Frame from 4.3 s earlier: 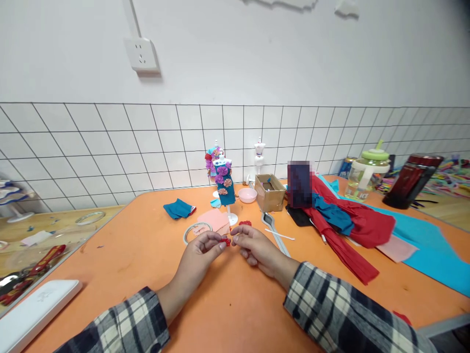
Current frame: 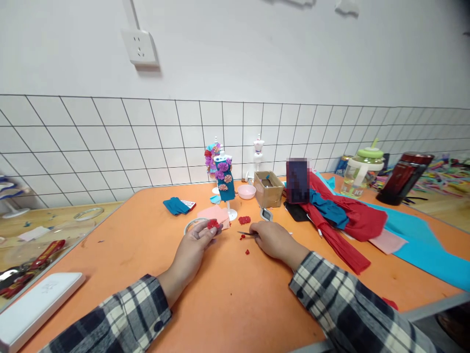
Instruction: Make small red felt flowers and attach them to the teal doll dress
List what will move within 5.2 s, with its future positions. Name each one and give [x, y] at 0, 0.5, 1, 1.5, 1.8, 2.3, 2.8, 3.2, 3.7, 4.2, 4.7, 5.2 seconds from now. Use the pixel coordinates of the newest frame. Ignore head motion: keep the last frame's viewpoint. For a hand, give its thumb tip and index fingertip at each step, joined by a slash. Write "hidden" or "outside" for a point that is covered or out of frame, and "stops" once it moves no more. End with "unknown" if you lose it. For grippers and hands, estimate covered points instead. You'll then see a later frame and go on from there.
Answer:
small red felt flower piece: [213, 225] [227, 237] [236, 249] [235, 248] [237, 253] [222, 233] [222, 232] [222, 232] [221, 235] stops
small metal scissors: [248, 233] [241, 224] [242, 233] [243, 231] [240, 236] [238, 239] [230, 250] [229, 250] [230, 251] stops
left hand: [216, 227]/[215, 220] [232, 243]/[224, 229] [239, 262]/[236, 253] [237, 251]/[234, 257] [239, 257]/[241, 251] [223, 232]/[223, 235] [226, 233]/[226, 234] [225, 233]/[225, 234] [225, 236]/[224, 239] stops
right hand: [260, 236]/[254, 237] [234, 244]/[239, 237] [239, 249]/[238, 244] [239, 245]/[237, 242] [240, 248]/[236, 246] [233, 252]/[240, 249] [225, 264]/[233, 259] [224, 264]/[233, 260] [225, 266]/[235, 263] stops

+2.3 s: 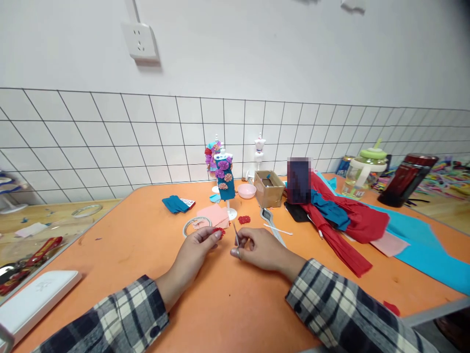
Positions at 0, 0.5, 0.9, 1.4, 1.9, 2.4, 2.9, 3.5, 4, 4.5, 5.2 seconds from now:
small metal scissors: [237, 238] [229, 249] [229, 250] [229, 250] [229, 253] [229, 254] [229, 253] [230, 254] [233, 253] stops
left hand: [222, 231]/[223, 234] [225, 232]/[225, 233] [224, 232]/[224, 232] [224, 236]/[224, 238] [225, 236]/[224, 239] [224, 238]/[223, 240] [224, 238]/[224, 241] [225, 240]/[225, 242] [225, 241]/[224, 242] [225, 241]/[225, 244] [227, 244]/[225, 247]
right hand: [232, 252]/[239, 249] [224, 263]/[232, 259] [223, 263]/[232, 259] [224, 265]/[234, 263] [222, 267]/[235, 263] [223, 269]/[235, 265] [224, 268]/[236, 266] [226, 268]/[236, 265] [229, 268]/[239, 265] stops

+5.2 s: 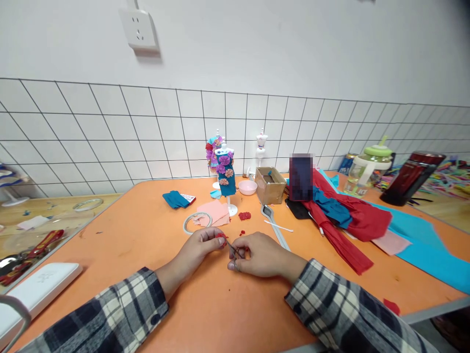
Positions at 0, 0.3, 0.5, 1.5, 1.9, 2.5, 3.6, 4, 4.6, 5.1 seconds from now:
small red felt flower piece: [221, 236] [221, 235] [221, 236] [222, 239] [223, 241] [222, 242] [232, 241] [232, 239] [222, 225] [223, 228]
small metal scissors: [234, 250] [234, 249] [233, 248] [235, 251] [236, 252] [237, 253] [245, 228] [248, 225] [231, 249] [230, 250]
left hand: [227, 241]/[225, 244] [226, 239]/[224, 241] [227, 241]/[225, 242] [227, 245]/[226, 246] [227, 246]/[226, 245] [227, 249]/[226, 248] [232, 248]/[237, 242] [235, 243]/[237, 243] [217, 222]/[221, 226] [225, 231]/[226, 232]
right hand: [232, 267]/[237, 262] [231, 267]/[236, 262] [232, 266]/[237, 264] [234, 269]/[237, 265] [235, 268]/[238, 266] [236, 271]/[238, 266] [241, 241]/[240, 239] [233, 237]/[243, 231] [220, 261]/[227, 270] [216, 268]/[225, 270]

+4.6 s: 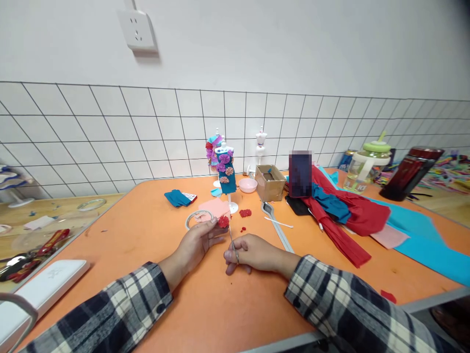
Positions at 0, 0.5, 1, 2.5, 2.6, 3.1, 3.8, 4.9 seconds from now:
left hand: [219, 219]/[223, 223] [226, 227]/[227, 228] [230, 229]/[230, 234] [230, 231]/[229, 237] [230, 230]/[228, 238] [229, 230]/[227, 236] stops

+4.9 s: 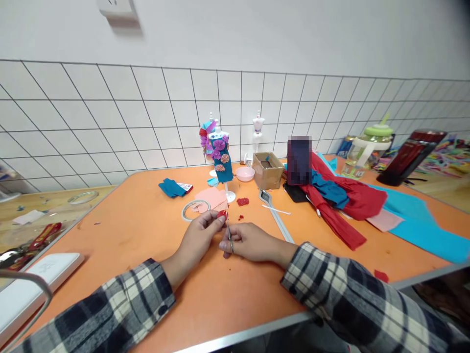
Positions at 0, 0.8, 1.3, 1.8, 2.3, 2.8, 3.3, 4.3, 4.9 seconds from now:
small red felt flower piece: [222, 215] [222, 219] [221, 219] [222, 221] stops

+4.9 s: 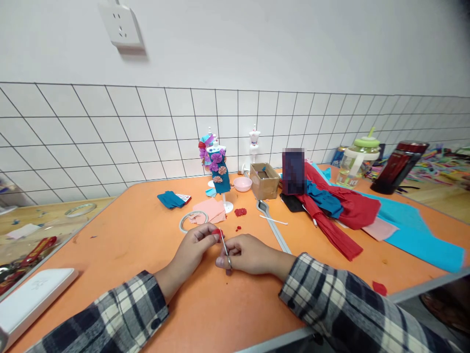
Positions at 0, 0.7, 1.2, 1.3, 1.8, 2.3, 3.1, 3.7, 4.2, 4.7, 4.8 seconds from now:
right hand: [216, 264]/[224, 267] [216, 262]/[222, 265] [215, 263]/[223, 266] [215, 263]/[222, 267] [217, 264]/[224, 267] [217, 267]/[228, 268] [221, 263]/[234, 264] [219, 267]/[233, 270] stops

